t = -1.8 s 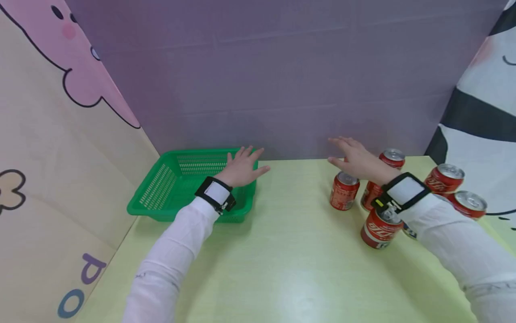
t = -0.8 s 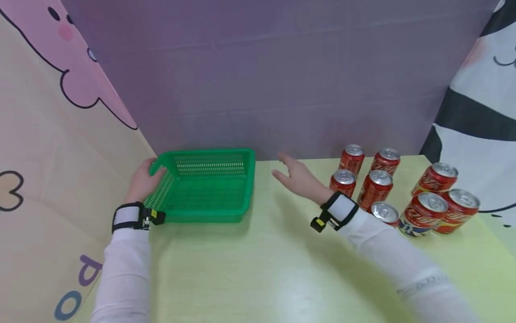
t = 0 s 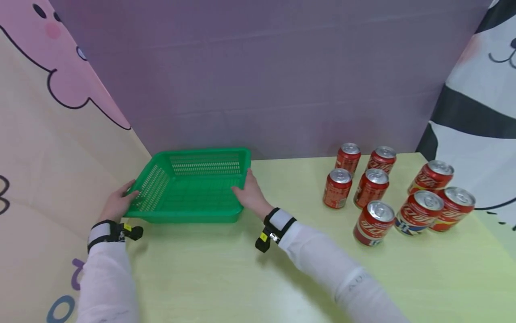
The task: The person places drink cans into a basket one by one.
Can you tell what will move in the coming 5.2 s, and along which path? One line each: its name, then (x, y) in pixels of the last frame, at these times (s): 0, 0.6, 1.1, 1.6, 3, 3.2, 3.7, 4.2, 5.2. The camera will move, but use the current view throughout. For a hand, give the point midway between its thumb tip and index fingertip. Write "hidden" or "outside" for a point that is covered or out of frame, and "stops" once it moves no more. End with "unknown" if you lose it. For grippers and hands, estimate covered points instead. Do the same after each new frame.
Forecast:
green plastic basket: (192, 186) (194, 186) (203, 188) (218, 191) (258, 198) (263, 198) (270, 199) (277, 201) (277, 201)
left hand: (138, 183) (140, 184) (148, 186) (160, 189) (194, 198) (198, 199) (205, 198) (211, 200) (210, 200)
right hand: (241, 175) (248, 177) (259, 179) (274, 181) (318, 191) (324, 192) (331, 192) (339, 194) (352, 198)

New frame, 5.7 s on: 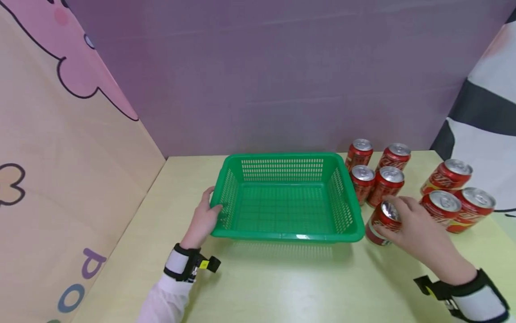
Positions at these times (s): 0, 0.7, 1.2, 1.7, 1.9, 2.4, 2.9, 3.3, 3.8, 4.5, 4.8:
red cola can with white band: (382, 223) (380, 223) (392, 190) (307, 168) (277, 178) (246, 182) stops
right hand: (381, 214) (379, 211) (389, 179) (300, 159) (268, 168) (239, 177) (235, 177) (241, 170) (320, 155) (356, 176) (353, 178)

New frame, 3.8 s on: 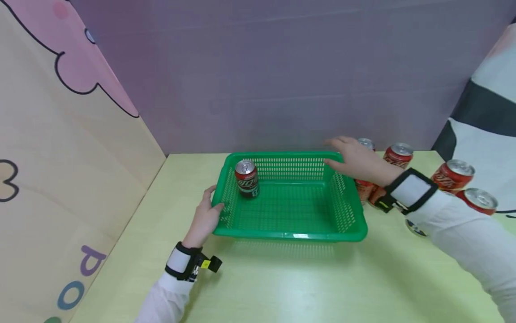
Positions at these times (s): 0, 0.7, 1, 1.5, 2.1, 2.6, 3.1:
red cola can: (364, 188) (363, 181) (362, 181) (360, 180) (363, 178) (366, 167) (345, 148)
right hand: (323, 154) (358, 175) (356, 178) (351, 179) (355, 172) (360, 159) (343, 141)

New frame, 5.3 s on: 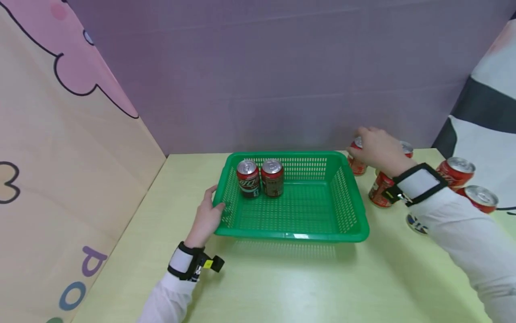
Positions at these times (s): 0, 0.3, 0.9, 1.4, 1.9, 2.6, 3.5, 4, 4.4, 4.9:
red cola can: (385, 190) (385, 190) (384, 189) (385, 189) (371, 165) (318, 162) (295, 177) stops
right hand: (349, 146) (375, 157) (379, 173) (379, 173) (366, 152) (309, 153) (285, 175) (285, 174) (309, 157) (401, 160)

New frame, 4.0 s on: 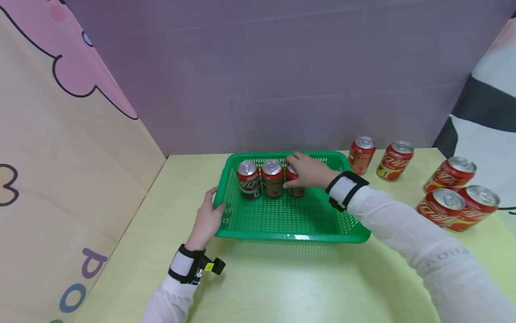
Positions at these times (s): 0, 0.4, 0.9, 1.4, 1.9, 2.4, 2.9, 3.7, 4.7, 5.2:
red cola can with blue band: (440, 208) (440, 208) (440, 208) (440, 208) (432, 214) (426, 216) (413, 196) (338, 164) (321, 179) (322, 180)
right hand: (286, 175) (310, 157) (402, 160) (433, 189) (431, 201) (425, 201) (413, 181) (336, 154) (313, 176) (315, 171)

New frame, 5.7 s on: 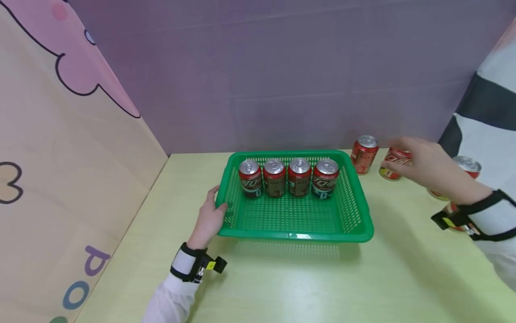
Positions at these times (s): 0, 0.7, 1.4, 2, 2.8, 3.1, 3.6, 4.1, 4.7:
red cola can with yellow band: (458, 218) (464, 210) (462, 210) (440, 191) (316, 168) (280, 191) (247, 196) (246, 200) (248, 200)
right hand: (384, 157) (464, 187) (469, 195) (441, 178) (307, 161) (268, 185) (236, 194) (235, 199) (250, 177)

